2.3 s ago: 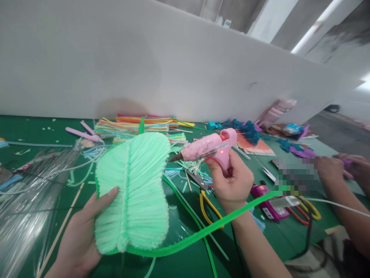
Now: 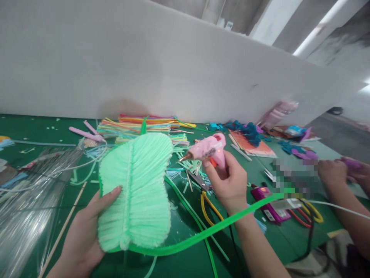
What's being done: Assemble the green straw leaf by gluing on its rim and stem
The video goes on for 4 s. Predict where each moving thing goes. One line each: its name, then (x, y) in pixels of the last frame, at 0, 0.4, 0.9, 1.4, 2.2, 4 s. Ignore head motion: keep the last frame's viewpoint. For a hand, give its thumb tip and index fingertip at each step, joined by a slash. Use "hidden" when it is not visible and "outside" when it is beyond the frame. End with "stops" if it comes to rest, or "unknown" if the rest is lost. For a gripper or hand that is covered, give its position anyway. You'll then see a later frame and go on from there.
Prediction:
light green pipe-cleaner leaf: (134, 192) (132, 191) (125, 186) (125, 185) (127, 187) hidden
pink hot glue gun: (208, 149) (203, 164) (208, 168) stops
bright green pipe-cleaner rim strip: (217, 227) (214, 225) (209, 199) (212, 187) (198, 176) (180, 183)
left hand: (123, 193)/(121, 179) (121, 191)/(117, 177) (114, 189)/(109, 172) (120, 186)/(108, 174) (122, 189)/(109, 174) unknown
right hand: (205, 160)/(209, 160) (202, 173)/(211, 166) (218, 186)/(218, 197) (218, 177)/(213, 180) (199, 165)/(199, 173) (178, 198)/(180, 193)

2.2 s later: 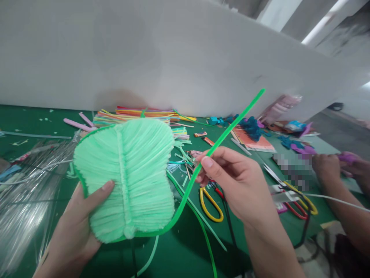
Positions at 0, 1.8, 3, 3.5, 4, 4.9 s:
light green pipe-cleaner leaf: (125, 180) hidden hidden hidden (105, 171) (108, 175)
bright green pipe-cleaner rim strip: (199, 168) (180, 176) (178, 156) (179, 151) (171, 151) (168, 150)
right hand: (201, 157)/(201, 166) (177, 190)/(180, 186) (172, 193)/(174, 185) (177, 194)/(175, 185) (176, 193)/(173, 178) (178, 197)/(172, 178)

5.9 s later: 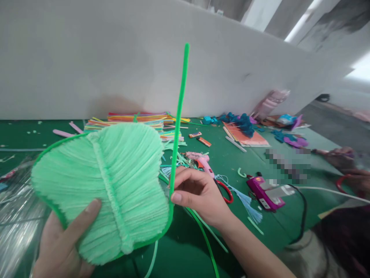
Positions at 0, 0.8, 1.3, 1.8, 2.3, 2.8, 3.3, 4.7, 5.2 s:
light green pipe-cleaner leaf: (108, 190) (111, 193) (112, 193) (112, 193) (113, 194) (112, 192) (104, 180) (134, 184) (141, 188)
bright green pipe-cleaner rim strip: (175, 151) (167, 154) (168, 157) (167, 154) (168, 154) (166, 152) (113, 107) (66, 170) (100, 150)
left hand: (105, 193)/(92, 180) (109, 196)/(96, 182) (108, 197)/(97, 183) (110, 194)/(98, 183) (110, 199)/(97, 183) (109, 194)/(96, 182) (102, 193)/(89, 173) (95, 158)/(95, 166) unknown
right hand: (171, 199)/(172, 191) (166, 208)/(175, 194) (164, 209)/(173, 195) (166, 204)/(171, 191) (166, 209)/(170, 187) (175, 199)/(167, 185) (156, 222)/(175, 155) (165, 195)/(160, 152) (166, 196)/(168, 161)

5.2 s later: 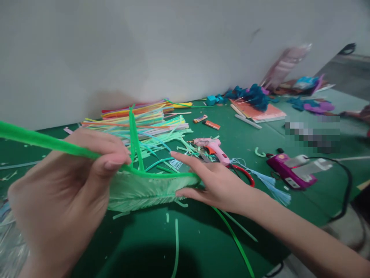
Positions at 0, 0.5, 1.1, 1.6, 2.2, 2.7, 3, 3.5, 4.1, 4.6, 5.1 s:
light green pipe-cleaner leaf: (147, 190) (157, 194) (159, 194) (160, 193) (152, 195) (140, 197) (135, 197) (131, 198) (137, 198) stops
bright green pipe-cleaner rim strip: (90, 154) (99, 153) (110, 151) (111, 159) (104, 146) (109, 132) (110, 130) (107, 134) (117, 127) stops
right hand: (178, 194)/(174, 154) (191, 174)/(185, 167) (187, 179)/(182, 176) (182, 189)/(181, 177) (179, 183)/(178, 181) (177, 175)/(171, 176) (175, 175)/(170, 175) (172, 181)/(170, 176) (176, 178)/(171, 177) (173, 177)/(171, 179) (167, 186)/(163, 177)

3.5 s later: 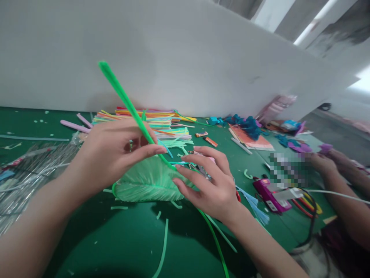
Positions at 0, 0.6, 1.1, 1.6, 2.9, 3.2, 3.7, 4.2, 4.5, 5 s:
light green pipe-cleaner leaf: (148, 181) (153, 181) (155, 181) (154, 181) (163, 181) (160, 182) (158, 182) (158, 181) stops
bright green pipe-cleaner rim strip: (142, 127) (151, 123) (151, 123) (151, 122) (152, 124) (150, 123) (151, 123) stops
left hand: (167, 149)/(154, 146) (174, 143)/(155, 153) (174, 145)/(155, 155) (175, 145)/(156, 153) (177, 148)/(156, 155) (176, 148)/(157, 155) (177, 150)/(163, 153) stops
right hand: (179, 176)/(179, 172) (183, 174)/(179, 172) (181, 173)/(179, 174) (176, 179)/(175, 170) (216, 177)/(212, 167) (198, 186)/(193, 176) (185, 177)/(183, 174) (181, 180)/(183, 178) (180, 181)/(182, 175) (207, 157)/(206, 160)

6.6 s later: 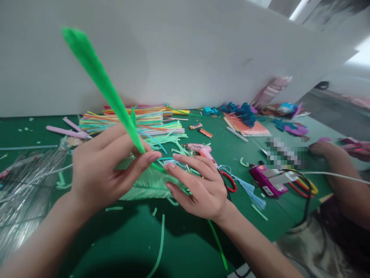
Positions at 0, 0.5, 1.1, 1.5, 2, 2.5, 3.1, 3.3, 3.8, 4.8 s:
bright green pipe-cleaner rim strip: (128, 125) (146, 125) (147, 126) (142, 126) (137, 123) (140, 124) (137, 123) stops
left hand: (156, 151)/(147, 155) (166, 154)/(152, 157) (167, 151)/(150, 162) (161, 147)/(144, 159) (155, 141)/(145, 154) (154, 141)/(146, 151) (154, 142)/(142, 154) (154, 142)/(144, 154) (155, 142)/(143, 155) (156, 143)/(144, 157)
right hand: (170, 181)/(163, 168) (170, 183)/(164, 167) (169, 184)/(165, 165) (168, 183)/(166, 168) (165, 188)/(165, 159) (165, 186)/(163, 159) (158, 177)/(159, 167) (158, 176)/(159, 168) (167, 174)/(169, 170) (169, 162)/(160, 169)

